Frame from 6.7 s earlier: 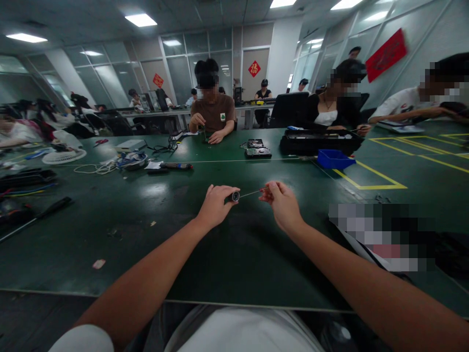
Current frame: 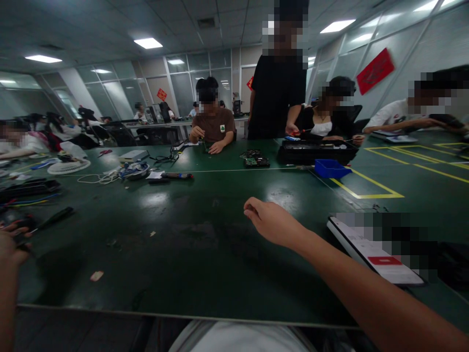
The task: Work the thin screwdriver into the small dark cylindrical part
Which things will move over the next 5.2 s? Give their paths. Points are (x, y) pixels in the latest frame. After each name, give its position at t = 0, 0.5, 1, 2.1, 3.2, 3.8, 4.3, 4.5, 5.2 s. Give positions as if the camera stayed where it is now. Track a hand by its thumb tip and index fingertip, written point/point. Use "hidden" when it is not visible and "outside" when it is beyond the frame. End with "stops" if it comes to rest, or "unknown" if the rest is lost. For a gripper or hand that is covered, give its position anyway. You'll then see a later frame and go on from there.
small dark cylindrical part: hidden hidden (90, 202) (230, 214) stops
right hand: (247, 211)/(245, 212) (246, 212)/(247, 215) (241, 214)/(244, 218) (264, 191)/(260, 196) (258, 199)/(256, 204) (260, 196)/(256, 201) (264, 192)/(262, 199) stops

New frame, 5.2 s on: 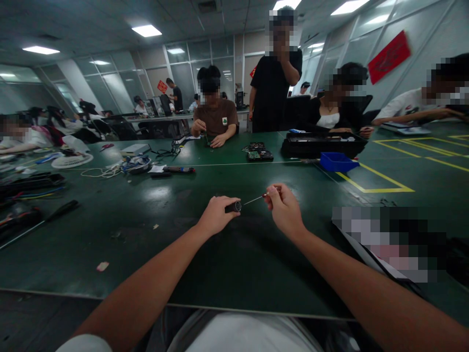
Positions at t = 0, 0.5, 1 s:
small dark cylindrical part: (233, 207) (234, 209) (226, 197)
left hand: (238, 213)/(241, 201) (239, 216)/(242, 204) (231, 199)/(231, 190)

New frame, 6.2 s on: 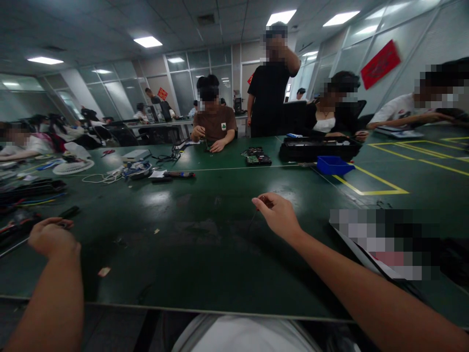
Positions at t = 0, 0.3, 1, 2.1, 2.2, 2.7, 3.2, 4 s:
small dark cylindrical part: (64, 227) (116, 214) (235, 210) stops
left hand: (67, 213)/(63, 217) (127, 206)/(131, 200) (234, 217)/(240, 207) (235, 216)/(238, 204) stops
right hand: (253, 198)/(255, 205) (252, 200)/(255, 208) (253, 200)/(255, 208) (255, 198)/(254, 203) (257, 198)/(254, 200) (260, 195)/(251, 201) (266, 190)/(261, 197) (264, 191)/(261, 196)

